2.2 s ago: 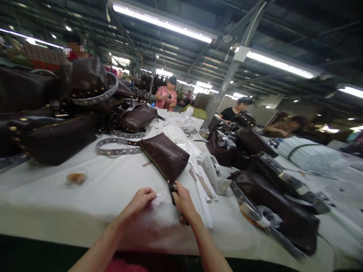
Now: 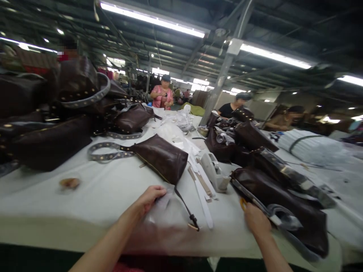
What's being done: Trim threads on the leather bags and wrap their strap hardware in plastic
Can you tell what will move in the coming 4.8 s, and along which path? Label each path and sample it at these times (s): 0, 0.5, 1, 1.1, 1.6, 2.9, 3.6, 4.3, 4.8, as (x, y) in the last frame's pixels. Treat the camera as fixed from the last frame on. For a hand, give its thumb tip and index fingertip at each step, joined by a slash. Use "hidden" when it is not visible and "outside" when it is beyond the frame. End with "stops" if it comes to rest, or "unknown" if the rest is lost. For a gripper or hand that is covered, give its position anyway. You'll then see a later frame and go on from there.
yellow-handled scissors: (243, 202) (248, 216) (257, 239) (260, 246) outside outside outside (244, 244) (247, 225)
small clear plastic sleeve: (163, 201) (157, 202) (176, 209) (182, 217) (206, 240) (208, 250) (204, 255) (201, 261) (159, 197)
left hand: (169, 193)/(164, 195) (159, 194)/(157, 197) (184, 200)/(182, 200) (191, 203)/(188, 204) (211, 230)/(207, 232) (215, 241)/(211, 242) (214, 249)/(210, 248) (208, 257)/(206, 256) (166, 189)/(159, 195)

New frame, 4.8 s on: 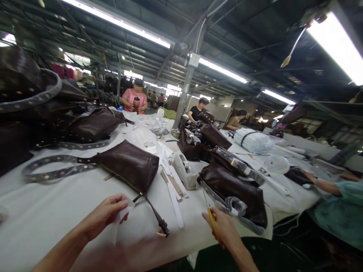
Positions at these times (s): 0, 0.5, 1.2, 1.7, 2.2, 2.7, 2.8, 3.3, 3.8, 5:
yellow-handled scissors: (212, 218) (210, 212) (207, 205) stops
small clear plastic sleeve: (124, 212) (124, 208) (121, 223) (102, 239) (115, 239) (115, 238) (114, 240) (111, 243) (115, 238) (117, 237)
left hand: (132, 201)/(125, 209) (127, 199)/(123, 204) (132, 209)/(131, 212) (114, 226)/(112, 227) (121, 228)/(118, 229) (123, 227)/(120, 229) (124, 227)/(121, 228) (126, 224)/(122, 229) (128, 221)/(122, 228) (125, 226)/(121, 228)
right hand: (204, 214)/(206, 216) (192, 198)/(193, 204) (135, 203)/(136, 206) (129, 207)/(134, 208) (130, 208)/(135, 211) (132, 208)/(136, 210) stops

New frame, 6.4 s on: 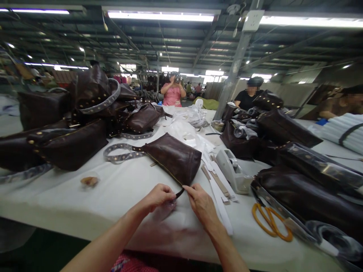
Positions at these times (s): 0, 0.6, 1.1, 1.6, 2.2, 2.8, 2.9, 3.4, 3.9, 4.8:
small clear plastic sleeve: (168, 206) (176, 197) (175, 194) (175, 190) (177, 188) (175, 191) (175, 189) (177, 189) (177, 187) (173, 192)
left hand: (177, 197)/(174, 200) (180, 186)/(179, 190) (181, 182)/(179, 188) (181, 191)/(179, 189) (184, 192)/(181, 195) (172, 195)/(173, 195) (176, 194)/(175, 195) (176, 192)/(176, 191) (178, 192)/(175, 191) (181, 186)/(177, 192)
right hand: (190, 192)/(182, 187) (188, 193)/(188, 194) (182, 184)/(179, 179) (181, 181)/(180, 182) (181, 190)/(179, 183) (182, 188)/(181, 187) (182, 187)/(181, 186) (177, 196)/(174, 198) (179, 185)/(181, 190) (182, 183)/(183, 190)

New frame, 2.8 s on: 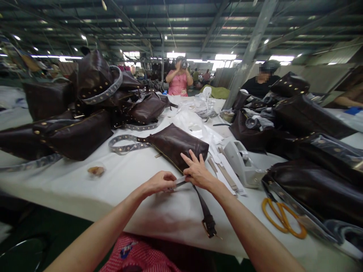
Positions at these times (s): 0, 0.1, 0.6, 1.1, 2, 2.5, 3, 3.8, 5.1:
left hand: (176, 187)/(177, 186) (180, 186)/(179, 186) (180, 184)/(180, 183) (182, 183)/(179, 182) (185, 178)/(181, 183) (184, 183)/(183, 182) (186, 182)/(182, 183) (182, 178)/(181, 181) (188, 176)/(183, 192)
right hand: (186, 179)/(186, 178) (186, 178)/(186, 178) (181, 188)/(178, 190) (184, 177)/(185, 182) (187, 175)/(188, 182) (187, 177)/(187, 181) unknown

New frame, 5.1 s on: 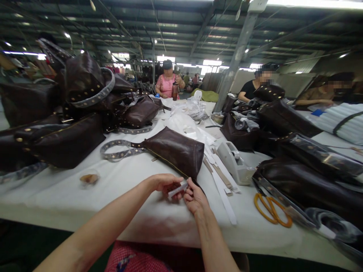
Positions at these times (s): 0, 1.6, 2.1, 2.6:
small clear plastic sleeve: (178, 189) (185, 185) stops
left hand: (187, 178)/(183, 195) (187, 187)/(184, 186) (185, 184)/(187, 184) (184, 181)/(184, 182)

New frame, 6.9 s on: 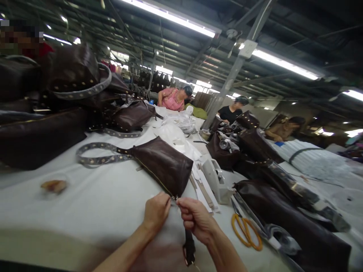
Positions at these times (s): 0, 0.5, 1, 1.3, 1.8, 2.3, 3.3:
left hand: (168, 201)/(169, 205) (168, 204)/(169, 210) (168, 205)/(169, 211) (169, 204)/(171, 206) (169, 199)/(172, 201) (174, 197)/(174, 200) (176, 197)/(174, 199)
right hand: (180, 201)/(181, 204) (176, 201)/(174, 206) (175, 201)/(173, 208) (175, 200)/(172, 208) (175, 204)/(172, 209) (176, 210)/(175, 212) (177, 202)/(183, 208)

